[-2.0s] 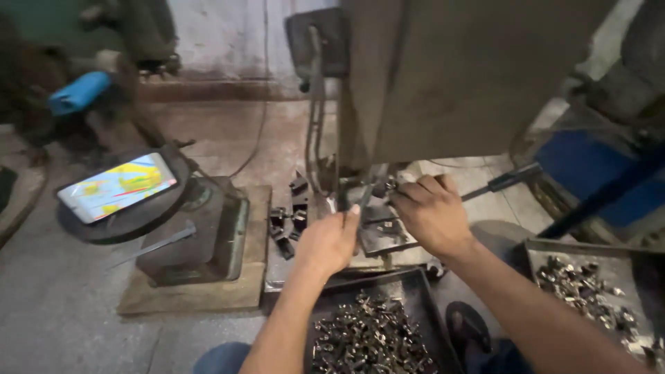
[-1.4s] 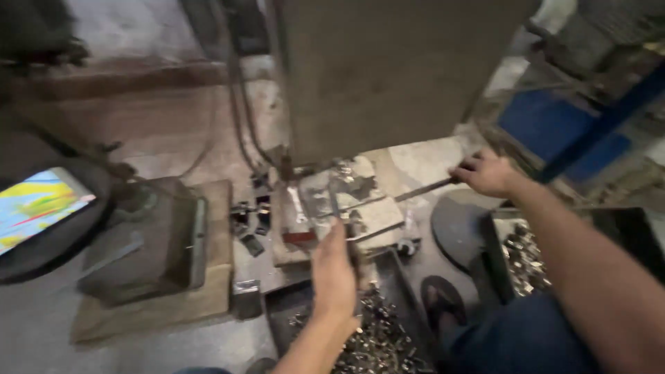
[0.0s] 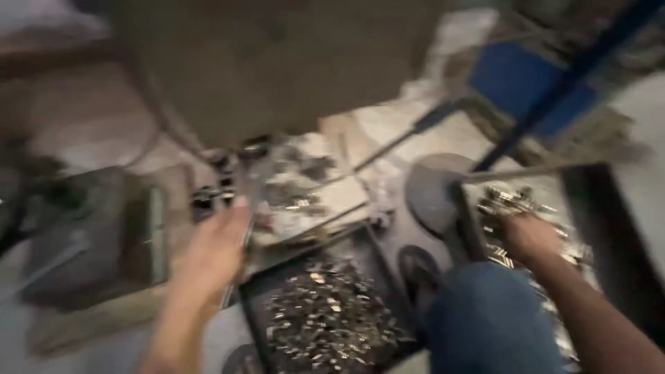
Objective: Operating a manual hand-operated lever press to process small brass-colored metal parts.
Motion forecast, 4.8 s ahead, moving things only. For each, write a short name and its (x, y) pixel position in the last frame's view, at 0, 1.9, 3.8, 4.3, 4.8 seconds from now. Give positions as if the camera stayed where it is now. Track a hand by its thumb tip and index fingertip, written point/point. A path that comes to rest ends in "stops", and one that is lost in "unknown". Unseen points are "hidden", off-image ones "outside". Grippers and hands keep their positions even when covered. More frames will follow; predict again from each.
steel rod clamp lever: (242, 197) (306, 189) (268, 181) (263, 226) (263, 226)
long press lever with black grip: (416, 129) (419, 137) (401, 156) stops
left hand: (237, 201)/(246, 222) (308, 206)/(333, 209) (294, 207)/(274, 205) (333, 225)/(326, 199) (349, 245)/(349, 225)
right hand: (501, 237)/(494, 226) (432, 113)/(436, 115) unknown

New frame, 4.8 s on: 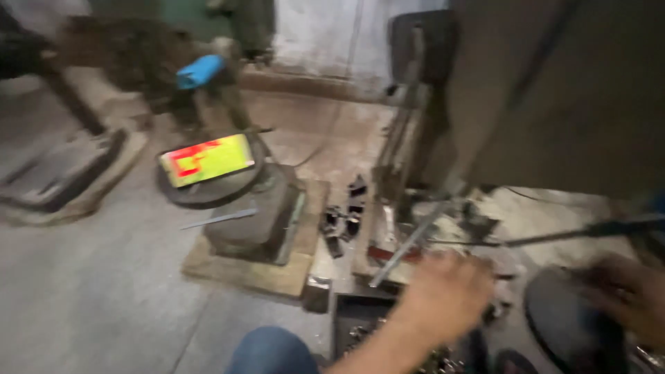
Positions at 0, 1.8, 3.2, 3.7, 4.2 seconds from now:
steel rod clamp lever: (408, 245) (433, 237) (402, 219) (405, 220) (409, 221)
long press lever with black grip: (587, 232) hidden (548, 230) stops
left hand: (475, 290)/(478, 273) (425, 247)/(446, 278) (403, 233)/(385, 246) stops

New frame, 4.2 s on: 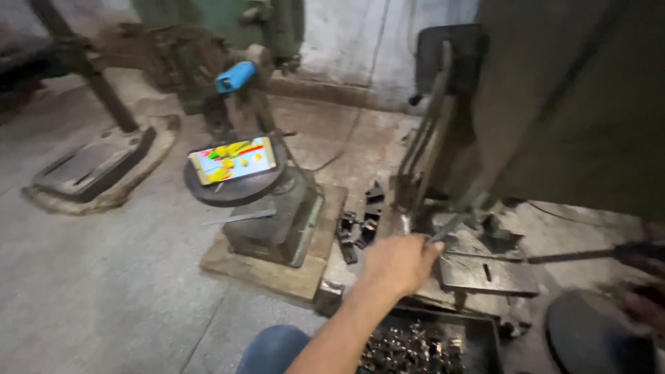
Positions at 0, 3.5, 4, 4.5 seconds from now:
left hand: (439, 246)/(418, 257) (433, 230)/(408, 263) stops

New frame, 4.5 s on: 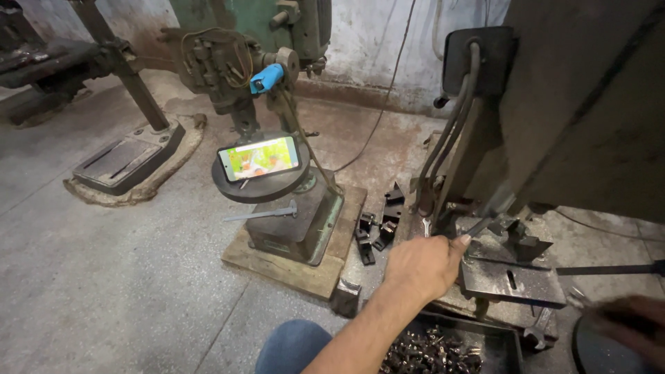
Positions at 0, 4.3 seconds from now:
right hand: (626, 313)/(626, 299) (644, 319)/(639, 301)

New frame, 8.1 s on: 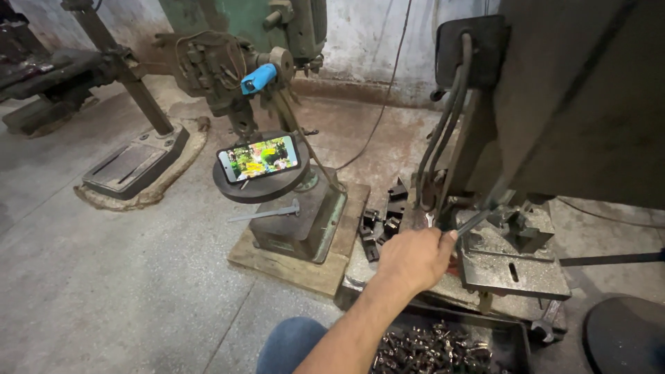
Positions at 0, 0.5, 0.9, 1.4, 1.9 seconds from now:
steel rod clamp lever: (465, 226) (466, 226) (439, 235) (439, 235) (483, 240)
small brass-colored metal part: hidden hidden (490, 246) (498, 250) (528, 247)
left hand: (453, 234)/(434, 254) (455, 234)/(436, 252) (507, 244)/(491, 251) (492, 244)/(504, 241) (443, 212)/(423, 222)

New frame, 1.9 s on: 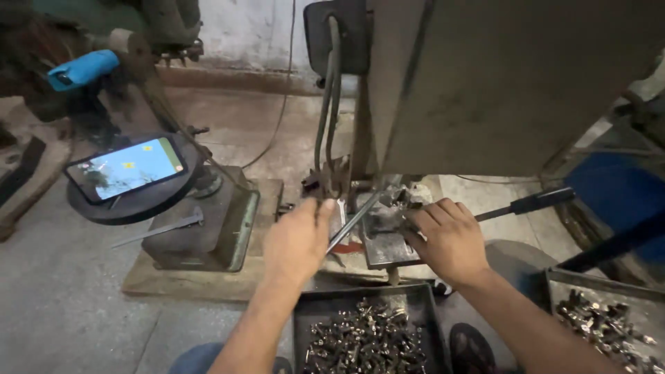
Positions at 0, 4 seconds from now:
steel rod clamp lever: (351, 223) (330, 219)
left hand: (327, 199)/(314, 212) (342, 224)/(331, 241)
right hand: (405, 232)/(410, 216) (449, 249)/(460, 237)

